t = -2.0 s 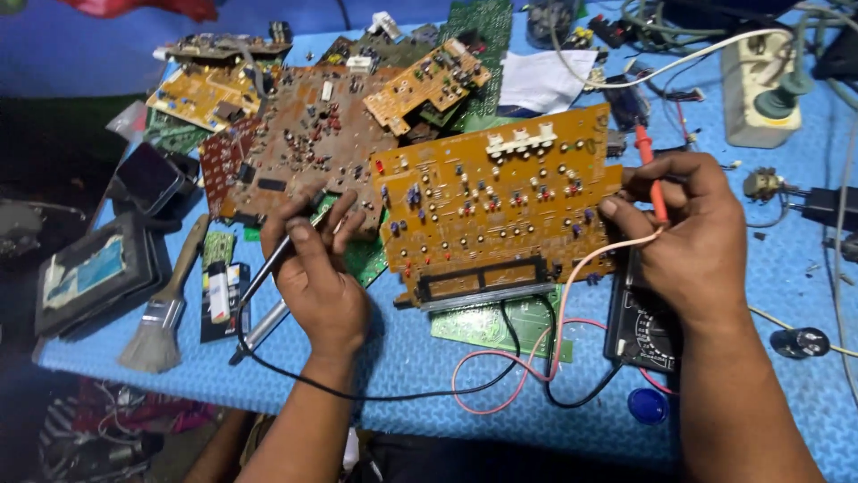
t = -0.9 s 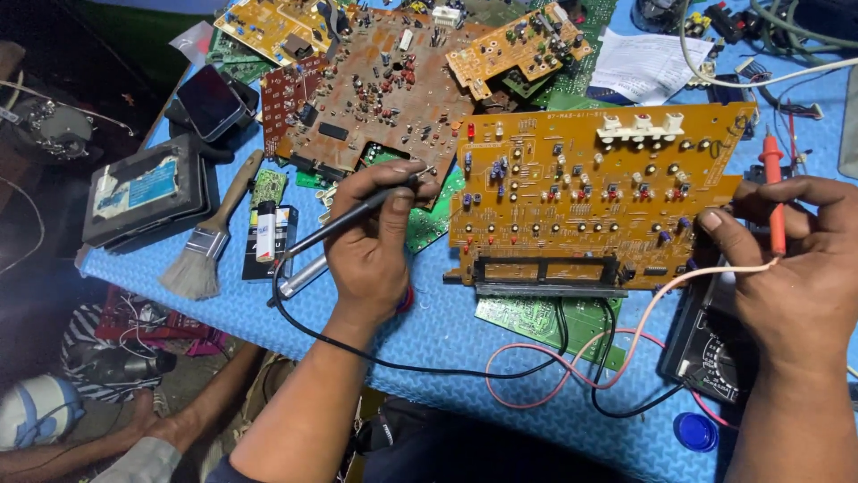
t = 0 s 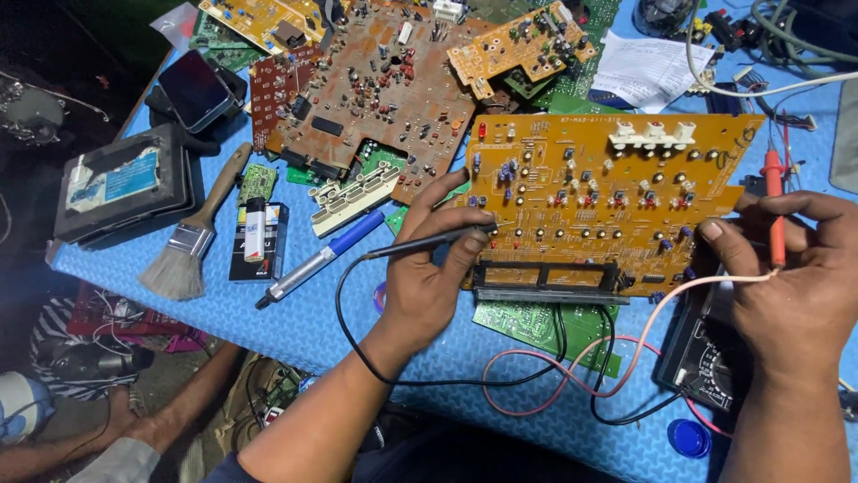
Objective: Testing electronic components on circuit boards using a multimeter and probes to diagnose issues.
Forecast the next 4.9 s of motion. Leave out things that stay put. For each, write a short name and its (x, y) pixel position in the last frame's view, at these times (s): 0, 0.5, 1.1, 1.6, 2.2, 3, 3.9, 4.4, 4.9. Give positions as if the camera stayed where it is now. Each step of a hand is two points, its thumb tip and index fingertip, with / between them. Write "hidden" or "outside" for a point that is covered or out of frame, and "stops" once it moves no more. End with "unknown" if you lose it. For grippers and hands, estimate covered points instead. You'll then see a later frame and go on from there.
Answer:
large yellow circuit board with green back: (601, 205) (600, 213) (594, 224) (637, 277) (620, 398) (615, 388) (590, 192) (578, 184) (576, 182)
black multimeter probe: (429, 241) (428, 232) (396, 209) (415, 232) (457, 371) (478, 363) (421, 144) (421, 155) (418, 159)
red multimeter probe: (775, 208) (788, 209) (809, 210) outside (839, 449) (833, 431) (812, 143) (613, 192) (608, 189)
left hand: (475, 234)/(485, 217) (468, 228)/(481, 210) (415, 192)/(431, 175) (446, 217)/(465, 195) (521, 366)/(538, 347) (536, 379)/(560, 361) (444, 122)/(469, 94) (446, 135)/(471, 118) (447, 139)/(466, 123)
right hand: (711, 225)/(773, 204) (713, 228)/(791, 210) (732, 228)/(801, 212) (777, 287)/(851, 247) outside/(820, 466) (761, 474)/(814, 439) (790, 175)/(796, 151) (633, 193)/(623, 177) (615, 200)/(609, 172)

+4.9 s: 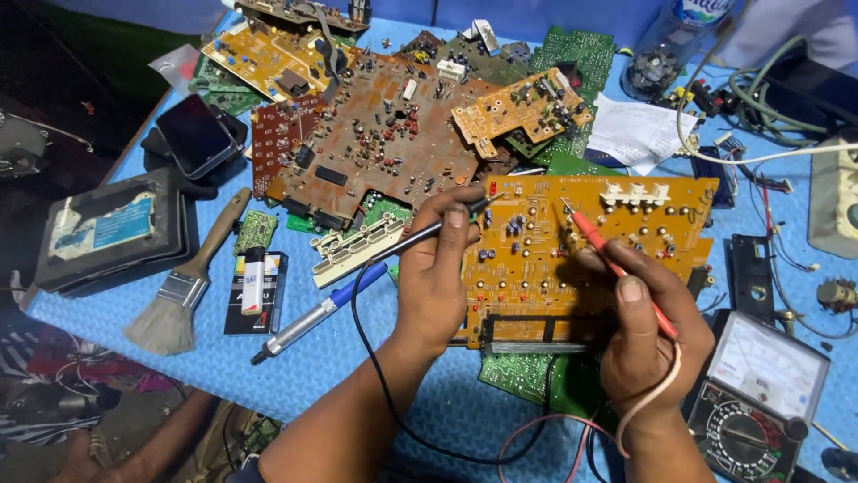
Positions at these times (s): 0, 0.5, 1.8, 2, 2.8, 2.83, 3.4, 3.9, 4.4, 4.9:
large yellow circuit board with green back: (587, 262) (590, 262) (599, 270) stops
black multimeter probe: (429, 231) (432, 233) (456, 236) (455, 236) (453, 235) (453, 235) (453, 234) (432, 241) (426, 241) (425, 238)
red multimeter probe: (617, 268) (608, 272) (589, 268) (589, 269) (587, 268) (588, 268) (588, 268) (587, 276) (576, 274) (570, 271)
left hand: (460, 215)/(477, 197) (464, 223)/(471, 203) (483, 232)/(489, 207) (484, 230)/(491, 207) (484, 229)/(492, 208) (484, 229)/(492, 207) (484, 229)/(493, 207) (459, 234)/(470, 216) (452, 232)/(461, 219) (452, 230)/(460, 216)
right hand: (626, 282)/(617, 250) (618, 284)/(618, 262) (593, 286)/(595, 263) (592, 286)/(594, 264) (592, 285)/(595, 264) (593, 286)/(595, 264) (592, 286)/(593, 263) (594, 297)/(597, 273) (579, 298)/(585, 274) (573, 295)/(580, 271)

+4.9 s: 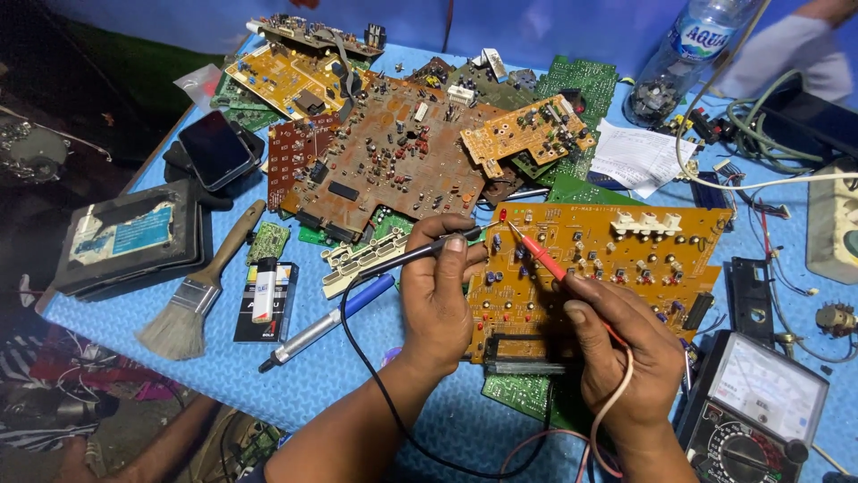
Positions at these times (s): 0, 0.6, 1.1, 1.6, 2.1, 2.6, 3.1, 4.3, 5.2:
red multimeter probe: (568, 283) (566, 284) (566, 284) (566, 283) (576, 283) (597, 290) (591, 289) (601, 292) (590, 287)
right hand: (571, 306)/(577, 283) (571, 307)/(576, 284) (572, 307)/(575, 285) (572, 307)/(575, 285) (586, 305)/(587, 284) (611, 304)/(607, 286) (605, 304)/(600, 288) (616, 306)/(609, 288) (600, 303)/(596, 285)

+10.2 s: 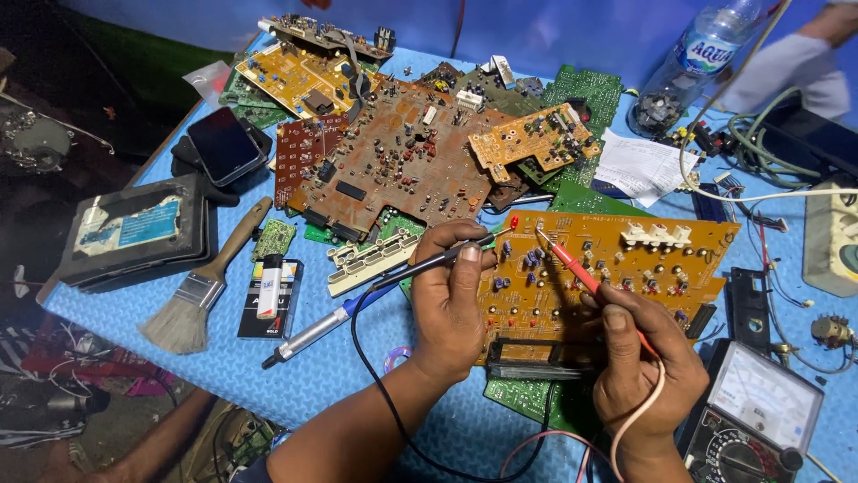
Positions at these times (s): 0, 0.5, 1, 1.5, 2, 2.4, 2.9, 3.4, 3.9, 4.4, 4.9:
black multimeter probe: (442, 258) (442, 257) (442, 258) (444, 261) (452, 262) (470, 262) (469, 261) (469, 265) (468, 264) (451, 267) (447, 266)
red multimeter probe: (601, 294) (599, 293) (587, 296) (577, 295) (624, 299) (619, 300) (615, 300) (601, 296) (594, 294) (597, 302) (584, 298)
left hand: (470, 250)/(480, 236) (469, 250)/(478, 237) (469, 249)/(479, 236) (470, 251)/(481, 238) (477, 256)/(484, 238) (499, 257)/(508, 239) (498, 256)/(507, 238) (499, 258)/(509, 241) (499, 259)/(508, 242) (475, 260)/(483, 241) (473, 260)/(481, 245)
right hand: (614, 308)/(612, 292) (611, 308)/(611, 291) (601, 314)/(598, 297) (585, 313)/(587, 297) (640, 320)/(637, 298) (633, 316)/(627, 298) (633, 316)/(626, 298) (613, 311)/(608, 293) (602, 311)/(599, 293) (609, 320)/(609, 300) (590, 317)/(593, 299)

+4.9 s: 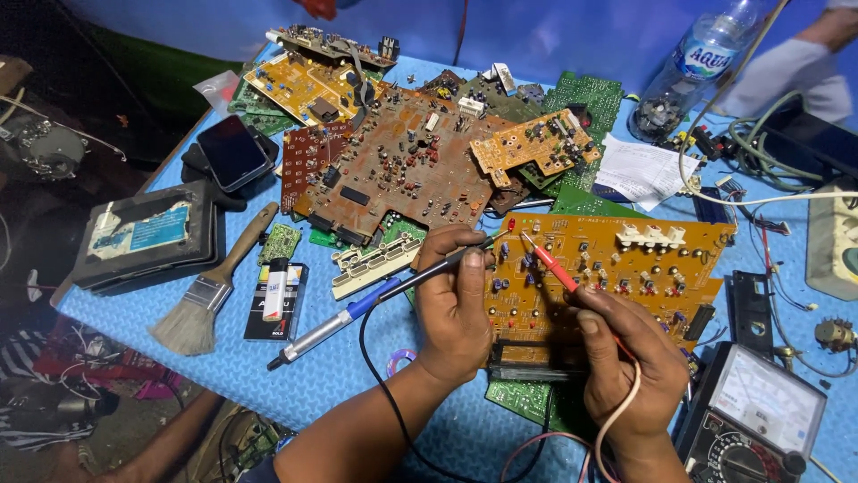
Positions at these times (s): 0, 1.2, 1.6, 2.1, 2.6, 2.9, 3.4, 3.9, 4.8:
large yellow circuit board with green back: (602, 297) (599, 295) (610, 298) (607, 294) (614, 305) (604, 305) (597, 300) (601, 302) (578, 308)
black multimeter probe: (445, 263) (431, 263) (425, 258) (437, 259) (439, 265) (434, 259) (429, 249) (430, 241) (367, 272)
red multimeter probe: (581, 295) (673, 286) (816, 281) (779, 279) (799, 285) (782, 283) (766, 287) (768, 289) (794, 294)
left hand: (471, 256)/(478, 242) (456, 252)/(461, 234) (442, 248)/(447, 230) (460, 244)/(466, 230) (502, 256)/(480, 233) (498, 249)/(476, 224) (472, 233)/(472, 219) (480, 241)/(467, 214) (435, 242)/(411, 220)
right hand: (587, 314)/(589, 296) (683, 327)/(700, 293) (712, 291)/(809, 273) (688, 285)/(783, 263) (691, 289)/(805, 268) (685, 288)/(790, 267) (690, 296)/(775, 271) (691, 299)/(780, 271) (692, 302)/(797, 273)

